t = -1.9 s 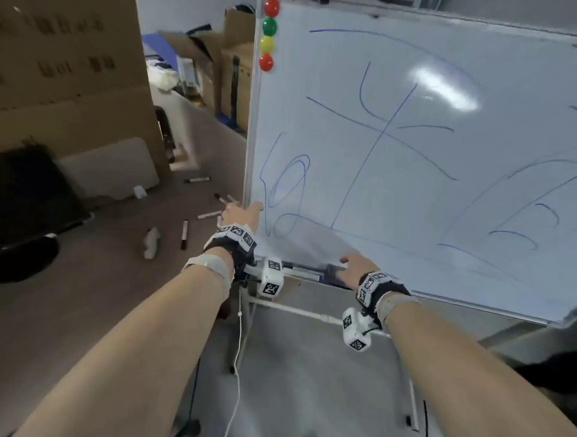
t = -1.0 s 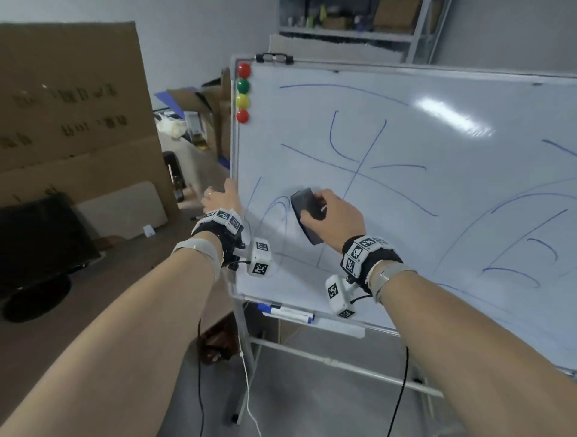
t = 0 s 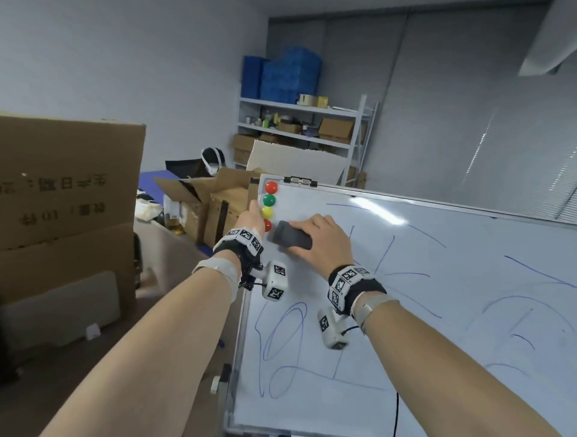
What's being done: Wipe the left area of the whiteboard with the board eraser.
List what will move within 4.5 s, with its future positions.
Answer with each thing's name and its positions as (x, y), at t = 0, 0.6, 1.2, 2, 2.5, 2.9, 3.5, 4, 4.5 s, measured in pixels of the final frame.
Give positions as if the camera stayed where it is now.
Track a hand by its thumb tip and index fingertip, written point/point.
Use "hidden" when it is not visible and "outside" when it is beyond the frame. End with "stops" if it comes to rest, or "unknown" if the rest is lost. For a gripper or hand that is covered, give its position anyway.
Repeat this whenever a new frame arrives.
dark gray board eraser: (293, 236) (309, 238) (311, 243) (263, 310) (281, 309) (297, 303) (264, 393) (264, 416) (304, 382)
left hand: (249, 206)/(251, 212) (254, 203)/(261, 221) (247, 244)/(249, 253) (233, 304)/(241, 322) (232, 325)/(238, 339) (233, 324)/(243, 346) (240, 338)/(238, 344) (236, 347)/(235, 346) (239, 345)/(239, 355)
right hand: (288, 244)/(295, 223) (304, 249)/(310, 227) (303, 256)/(312, 233) (258, 325)/(261, 299) (278, 321)/(284, 297) (291, 315)/(302, 295) (264, 418)/(265, 388) outside/(266, 414) (305, 403)/(307, 372)

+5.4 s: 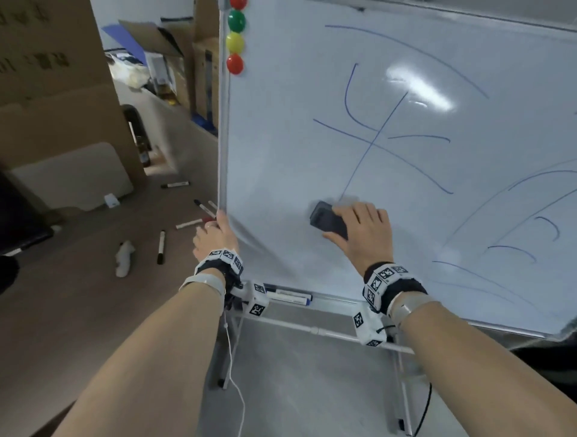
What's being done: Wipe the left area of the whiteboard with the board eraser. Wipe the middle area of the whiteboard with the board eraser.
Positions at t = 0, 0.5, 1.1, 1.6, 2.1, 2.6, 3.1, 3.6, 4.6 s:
dark gray board eraser: (329, 220) (340, 95) (409, 41) (335, 31) (359, 22) (354, 3) (386, 64) (406, 35) (374, 72)
left hand: (222, 213)/(213, 226) (217, 103)/(222, 123) (215, 58)/(205, 90) (215, 33)/(221, 65) (228, 42)/(213, 45) (210, 49)/(217, 78) (217, 69)/(222, 89) (353, 16)/outside (340, 32)/outside
right hand: (326, 236)/(339, 215) (334, 112)/(354, 89) (395, 56)/(429, 42) (332, 50)/(352, 17) (351, 42)/(372, 6) (344, 25)/outside (378, 81)/(400, 52) (397, 48)/(426, 25) (367, 85)/(379, 60)

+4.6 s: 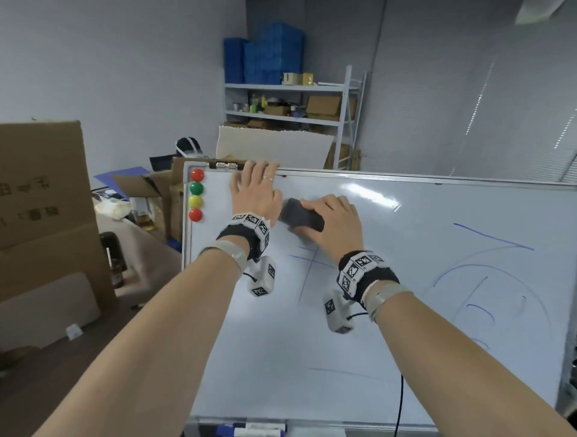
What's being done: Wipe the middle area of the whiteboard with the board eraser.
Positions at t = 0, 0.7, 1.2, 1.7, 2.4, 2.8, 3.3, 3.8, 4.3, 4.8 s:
dark gray board eraser: (301, 215) (332, 216) (315, 239) (299, 268) (303, 242) (307, 267) (306, 305) (315, 361) (349, 323) (309, 367)
left hand: (273, 191)/(274, 163) (283, 195)/(274, 163) (280, 210)/(266, 170) (255, 249)/(233, 223) (255, 267)/(233, 243) (259, 268)/(234, 248) (260, 292)/(232, 276) (268, 335)/(238, 317) (294, 325)/(264, 307) (268, 334)/(247, 312)
right hand: (296, 226)/(305, 206) (325, 225)/(341, 209) (309, 250)/(320, 229) (299, 283)/(303, 259) (301, 253)/(307, 229) (304, 281)/(306, 255) (308, 319)/(305, 292) (318, 378)/(314, 350) (348, 339)/(354, 312) (318, 386)/(312, 362)

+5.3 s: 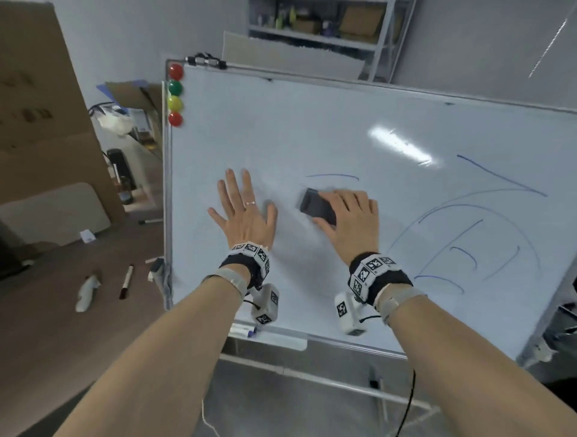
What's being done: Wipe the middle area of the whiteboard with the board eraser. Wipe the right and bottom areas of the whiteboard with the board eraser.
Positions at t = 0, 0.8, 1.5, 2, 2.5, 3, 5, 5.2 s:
dark gray board eraser: (318, 206) (319, 203) (335, 169) (369, 183) (367, 196) (354, 211) (358, 298) (344, 311)
left hand: (269, 205)/(243, 174) (274, 191)/(249, 166) (278, 196)/(254, 171) (281, 196)/(254, 175) (296, 216)/(273, 194) (295, 224)/(269, 203) (285, 331)/(258, 332) (281, 337)/(245, 323)
right hand: (316, 218)/(325, 198) (318, 213)/(328, 193) (330, 179)/(345, 161) (364, 193)/(381, 175) (363, 204)/(377, 186) (349, 220)/(360, 202) (357, 309)/(365, 289) (345, 325)/(348, 301)

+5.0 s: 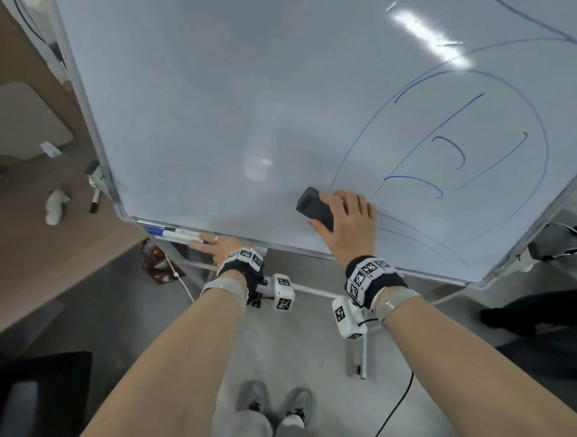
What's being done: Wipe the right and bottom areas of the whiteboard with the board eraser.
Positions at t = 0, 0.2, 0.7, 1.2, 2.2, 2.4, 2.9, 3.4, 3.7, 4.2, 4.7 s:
dark gray board eraser: (316, 208) (302, 223) (337, 178) (363, 174) (368, 243) (408, 207) (439, 249) (421, 270) (472, 247) (489, 247) (533, 199)
left hand: (244, 244)/(219, 244) (239, 249)/(198, 235) (245, 257)/(203, 235) (252, 250)/(218, 247) (316, 250)/(307, 251) (315, 251)/(303, 255) (345, 243)/(330, 261) (355, 245)/(338, 265) (367, 249)/(352, 270) (360, 250)/(345, 273) (346, 208)/(316, 227)
right hand: (313, 220)/(325, 198) (302, 237)/(307, 213) (330, 191)/(349, 169) (358, 188)/(375, 164) (368, 259)/(371, 233) (404, 222)/(418, 198) (433, 263)/(444, 239) (419, 287)/(428, 267) (470, 261)/(486, 241) (484, 261)/(501, 243) (519, 211)/(552, 199)

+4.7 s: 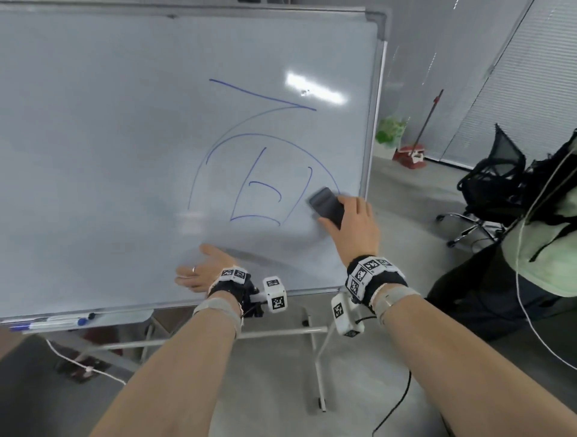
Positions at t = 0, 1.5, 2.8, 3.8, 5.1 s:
dark gray board eraser: (328, 206) (345, 175) (258, 214) (239, 189) (234, 152)
left hand: (201, 247)/(185, 271) (184, 226)/(170, 254) (163, 230)/(141, 246) (142, 226)/(123, 241) (143, 187)/(107, 196)
right hand: (321, 218)/(341, 204) (333, 181)/(358, 178) (259, 227)/(269, 206) (239, 201)/(247, 176) (229, 161)/(244, 138)

